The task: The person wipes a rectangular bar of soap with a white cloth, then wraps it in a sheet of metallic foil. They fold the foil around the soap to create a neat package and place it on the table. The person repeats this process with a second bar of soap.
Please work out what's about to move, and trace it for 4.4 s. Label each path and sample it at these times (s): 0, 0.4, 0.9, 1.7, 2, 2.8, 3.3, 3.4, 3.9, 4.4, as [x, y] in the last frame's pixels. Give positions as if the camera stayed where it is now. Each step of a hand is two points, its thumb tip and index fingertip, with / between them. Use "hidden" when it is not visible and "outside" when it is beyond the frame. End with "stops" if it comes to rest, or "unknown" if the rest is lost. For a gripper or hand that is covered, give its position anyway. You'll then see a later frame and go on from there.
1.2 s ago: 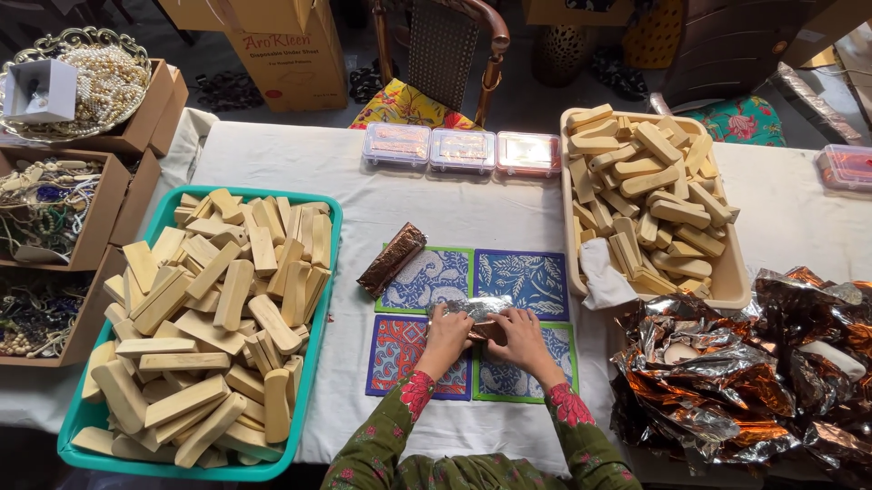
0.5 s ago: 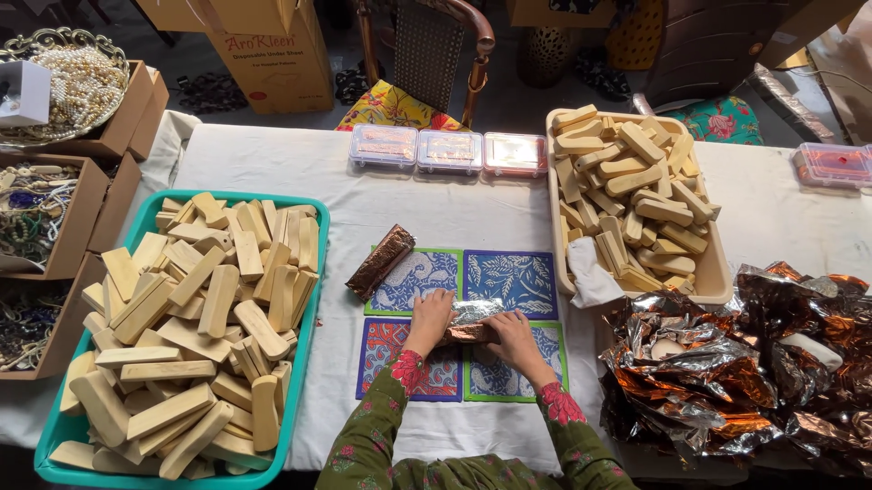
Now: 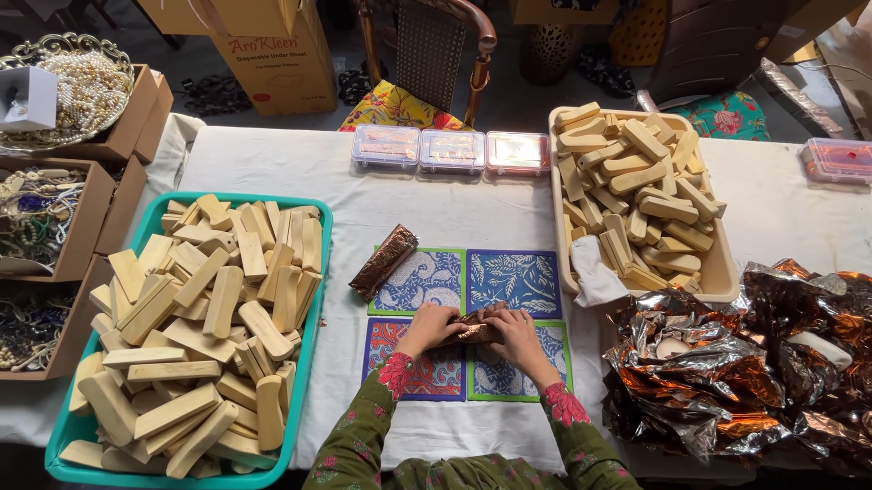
soap bar wrapped in copper foil: [471, 328] [472, 329] [466, 332] [469, 333] [464, 341] [475, 333] [477, 333] [473, 334] [447, 315] [397, 281]
left hand: [465, 325]/[456, 320] [464, 326]/[460, 321] [459, 343]/[457, 324] [451, 341]/[455, 325] [449, 335]/[451, 328] [453, 348]/[450, 324] [452, 348]/[449, 324] [452, 349]/[449, 325] [439, 337]/[429, 313] [397, 304]/[378, 280]
right hand: [492, 346]/[486, 319] [477, 329]/[475, 290] [485, 331]/[486, 327] [488, 344]/[488, 327] [486, 337]/[487, 330] [492, 322]/[494, 310] [500, 322]/[516, 298] [478, 345]/[491, 295] [472, 322]/[459, 286] [417, 270]/[406, 257]

